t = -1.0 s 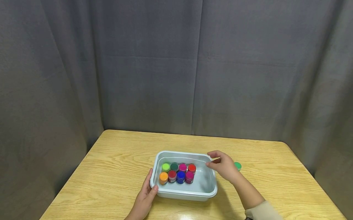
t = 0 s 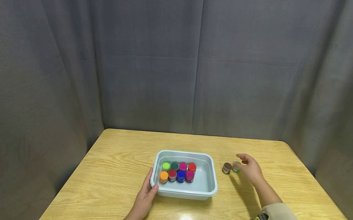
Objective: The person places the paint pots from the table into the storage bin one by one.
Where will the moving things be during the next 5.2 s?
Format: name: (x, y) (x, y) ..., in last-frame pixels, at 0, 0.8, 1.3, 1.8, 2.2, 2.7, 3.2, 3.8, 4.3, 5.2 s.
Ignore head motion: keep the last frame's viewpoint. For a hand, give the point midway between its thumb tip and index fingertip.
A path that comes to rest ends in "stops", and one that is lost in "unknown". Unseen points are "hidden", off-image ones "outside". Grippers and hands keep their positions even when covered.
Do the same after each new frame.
green paint pot: (236, 168) (237, 166) (237, 166) (238, 163) (232, 156) (215, 155) (197, 161) (182, 170) (175, 177) (171, 180)
right hand: (232, 156) (234, 160) (233, 161) (235, 157) (228, 151) (213, 150) (195, 156) (180, 165) (173, 173) (169, 177)

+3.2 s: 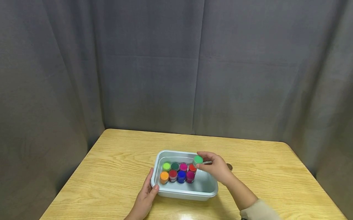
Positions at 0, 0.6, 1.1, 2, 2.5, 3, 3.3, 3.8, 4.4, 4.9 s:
green paint pot: (198, 161) (182, 171) (175, 178) (172, 181) (171, 183) stops
right hand: (196, 156) (180, 166) (174, 174) (170, 177) (170, 177) (172, 175) (177, 168) (193, 157) (215, 152) (224, 157)

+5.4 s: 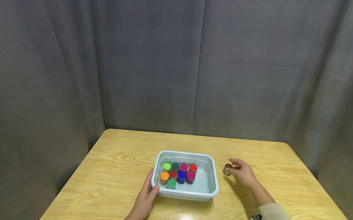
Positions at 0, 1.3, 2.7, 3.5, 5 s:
brown paint pot: (228, 169) (228, 162) (195, 164) (183, 175) hidden
right hand: (225, 161) (224, 157) (193, 160) (182, 171) (180, 177)

